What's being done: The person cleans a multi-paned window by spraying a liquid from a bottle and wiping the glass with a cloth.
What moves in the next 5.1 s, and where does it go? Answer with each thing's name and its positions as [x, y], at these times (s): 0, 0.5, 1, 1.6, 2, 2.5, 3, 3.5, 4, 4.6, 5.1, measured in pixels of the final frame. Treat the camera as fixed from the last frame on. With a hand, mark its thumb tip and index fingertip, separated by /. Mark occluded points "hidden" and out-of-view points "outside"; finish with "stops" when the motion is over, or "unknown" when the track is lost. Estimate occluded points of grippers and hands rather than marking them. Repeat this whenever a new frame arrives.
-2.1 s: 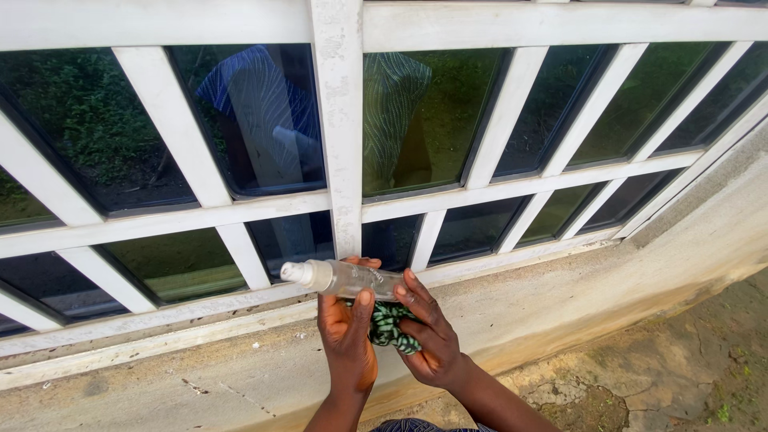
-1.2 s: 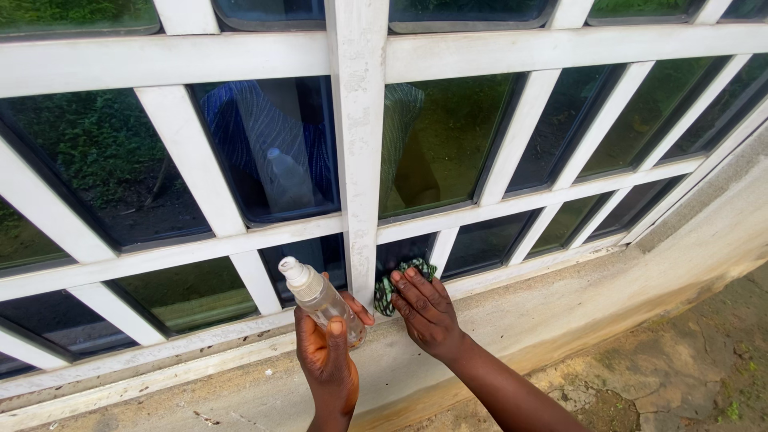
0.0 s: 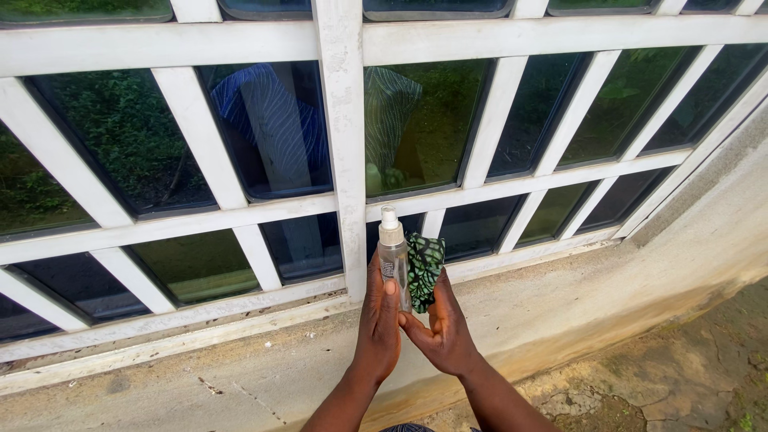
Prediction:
clear spray bottle with white nozzle: [394, 260] [415, 250] [421, 254] [431, 270] [384, 242] [437, 215] [433, 211] [543, 148] [712, 38] [620, 10] [519, 17]
green and black patterned cloth: [424, 269] [445, 255] [451, 258] [463, 271] [485, 232] [471, 243] [463, 234] [666, 150] [766, 89] [758, 63] [729, 84]
left hand: [388, 280]/[381, 245] [225, 405]/[234, 306] [314, 366]/[302, 314] [422, 322]/[395, 272] [414, 251]/[396, 224] [450, 227]/[428, 194] [446, 228]/[429, 191] [548, 172]/[529, 132] [687, 52]/[712, 16] [605, 20]/outside [516, 17]/outside
right hand: [406, 309]/[424, 258] [399, 293]/[428, 251] [406, 298]/[437, 250] [419, 310]/[448, 264] [494, 250]/[505, 224] [461, 258]/[453, 247] [455, 241]/[459, 236] [631, 165]/[650, 149] [725, 99]/[740, 78] [713, 81]/[716, 59] [690, 100]/[695, 91]

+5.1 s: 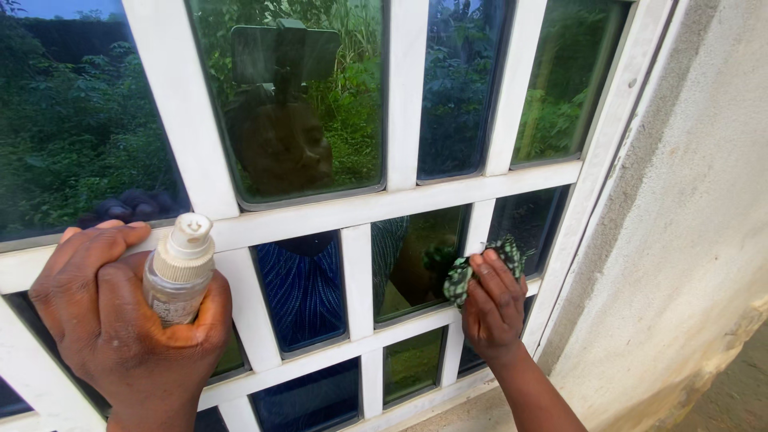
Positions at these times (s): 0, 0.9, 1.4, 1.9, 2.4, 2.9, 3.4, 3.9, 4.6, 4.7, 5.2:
clear spray bottle with white nozzle: [179, 278] [431, 239] [434, 228] [449, 224] [464, 234] [365, 276] [173, 309] [171, 297] [174, 303] [181, 304] [145, 278]
green and black patterned cloth: [484, 270] [531, 226] [549, 250] [561, 248] [538, 270] [429, 248] [265, 76] [211, 39] [165, 37] [167, 55] [209, 172]
left hand: [195, 269]/[154, 268] [423, 250]/[414, 239] [429, 231]/[424, 226] [445, 233]/[437, 223] [456, 248]/[442, 237] [360, 300]/[335, 284] [204, 304]/[155, 294] [196, 300]/[128, 277] [195, 303]/[133, 282] [195, 303]/[134, 284] [173, 278]/[110, 268]
right hand: [460, 283]/[455, 279] [516, 234]/[510, 224] [524, 269]/[530, 250] [536, 265]/[542, 252] [515, 292]/[519, 273] [412, 248]/[408, 241] [273, 100]/[250, 83] [237, 64]/[225, 57] [196, 50]/[135, 23] [190, 76]/[144, 54] [194, 230]/[172, 220]

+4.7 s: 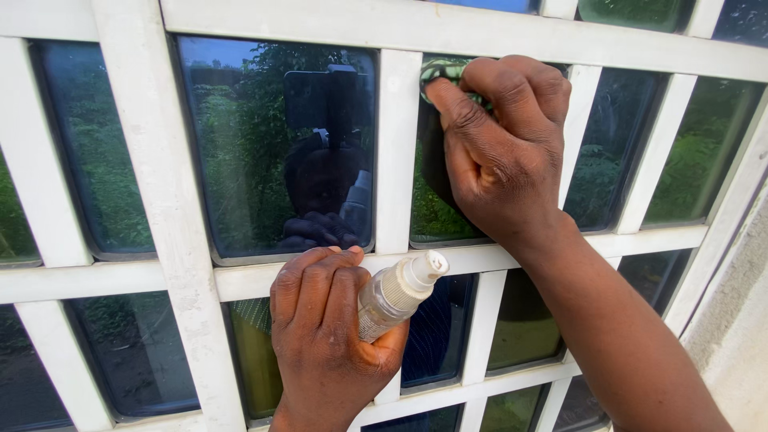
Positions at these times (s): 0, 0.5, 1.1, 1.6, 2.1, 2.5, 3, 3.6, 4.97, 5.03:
clear spray bottle with white nozzle: [392, 298] [369, 270] [358, 278] [379, 252] [511, 272] [580, 236] [588, 200] [575, 199] [563, 208] [564, 207]
green and black patterned cloth: [452, 78] [438, 180] [481, 66] [424, 238] [536, 351] [533, 283] [480, 109] [447, 39] [446, 101] [449, 94]
left hand: [397, 299]/[361, 275] [386, 274]/[349, 258] [383, 275]/[344, 260] [431, 265]/[405, 248] [561, 283]/[499, 225] [548, 283]/[516, 228] [474, 138]/[480, 126] [455, 88]/[470, 43] [402, 103]/[414, 80] [408, 94]/[421, 80]
right hand: [457, 96]/[443, 76] [411, 231]/[403, 220] [475, 93]/[476, 67] [435, 264]/[426, 239] [546, 323]/[484, 247] [600, 254]/[549, 203] [550, 216]/[601, 193] [540, 215]/[596, 196] [533, 224]/[585, 216] [532, 225]/[585, 217]

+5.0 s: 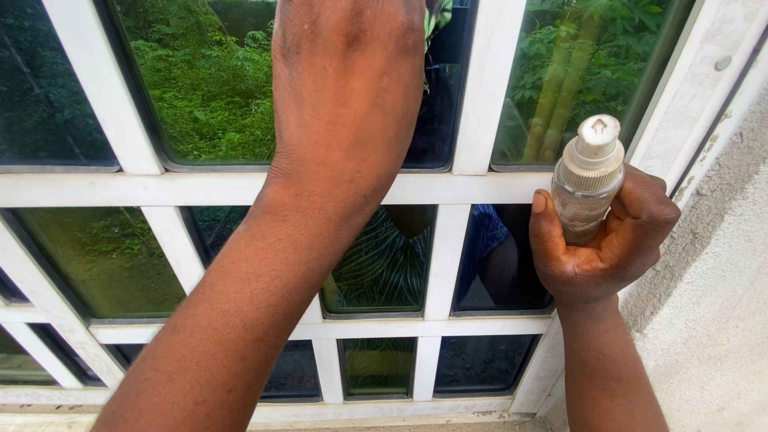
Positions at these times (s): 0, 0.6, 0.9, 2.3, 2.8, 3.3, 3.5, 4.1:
clear spray bottle with white nozzle: [587, 182] [581, 179] [582, 174] [685, 168] [753, 214] [731, 220] [737, 220] [691, 245]
green and black patterned cloth: [436, 19] [451, 58] [487, 32] hidden [637, 93] [631, 94] [629, 95] hidden
left hand: [380, 18]/outside [436, 103]/[460, 52] [441, 53]/[469, 17] [577, 9]/outside [618, 145]/[656, 108] unknown
right hand: [543, 198]/[609, 199] [541, 194]/[607, 190] [541, 192]/[608, 190] [606, 193]/[696, 162] [697, 220]/outside [678, 228]/outside [682, 232]/outside [657, 239]/[724, 221]

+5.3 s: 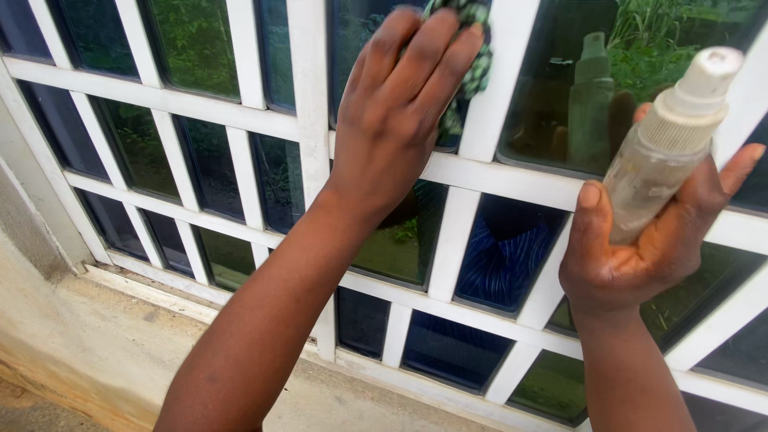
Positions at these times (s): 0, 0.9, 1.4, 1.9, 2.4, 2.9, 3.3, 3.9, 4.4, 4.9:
clear spray bottle with white nozzle: [659, 154] [535, 198] [505, 202] [513, 210] [486, 197] [455, 184] [397, 151] [359, 156] [265, 127] [307, 115]
green and black patterned cloth: [460, 58] [388, 8] [283, 67] [342, 12] [264, 50] [313, 122] outside outside [242, 37] outside
left hand: [427, 72]/[468, 32] [367, 52]/[372, 4] [283, 98]/[286, 61] [316, 19]/outside [312, 55]/[312, 42] [306, 146]/[313, 113] [227, 9]/outside outside [243, 86]/[250, 59] [201, 20]/outside
right hand: [590, 194]/[684, 152] [510, 188]/[542, 174] [512, 191]/[503, 197] [505, 207]/[507, 200] [481, 208]/[503, 196] [431, 175]/[474, 159] [367, 146]/[411, 137] [346, 145]/[372, 144] [239, 126]/[295, 110] [287, 127]/[322, 110]

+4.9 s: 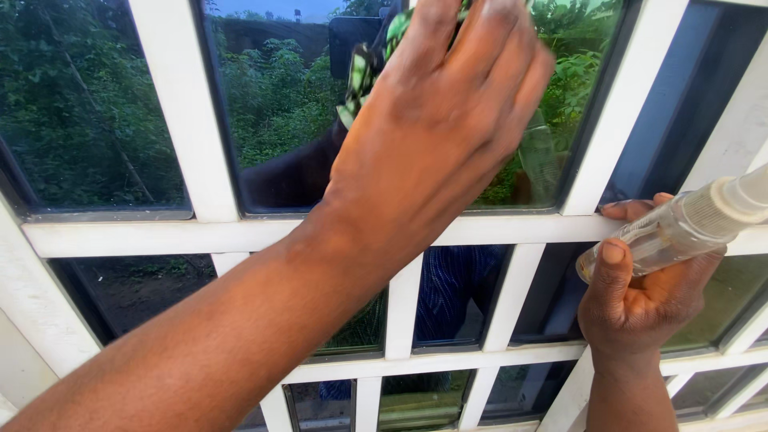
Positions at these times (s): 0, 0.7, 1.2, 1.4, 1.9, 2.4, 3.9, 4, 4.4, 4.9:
clear spray bottle with white nozzle: [672, 230] [669, 239] [590, 231] [517, 231] [478, 246] [481, 249] [440, 249] [449, 247] [488, 247] [483, 244]
green and black patterned cloth: [390, 50] [390, 199] [290, 103] [229, 69] [309, 128] [285, 59] hidden [146, 84] [104, 181] [174, 324]
left hand: [467, 114]/[485, 54] [416, 243]/[457, 220] [250, 61]/[270, 13] [281, 85]/[315, 24] [328, 169]/[373, 125] [239, 77]/[271, 22] unknown
right hand: [615, 246]/[680, 217] [619, 247]/[662, 225] [545, 236]/[584, 201] [475, 241]/[525, 198] [425, 250]/[486, 208] [432, 248]/[492, 211] [407, 237]/[435, 183] [423, 239]/[441, 189] [495, 240]/[497, 224] [490, 231]/[487, 227]

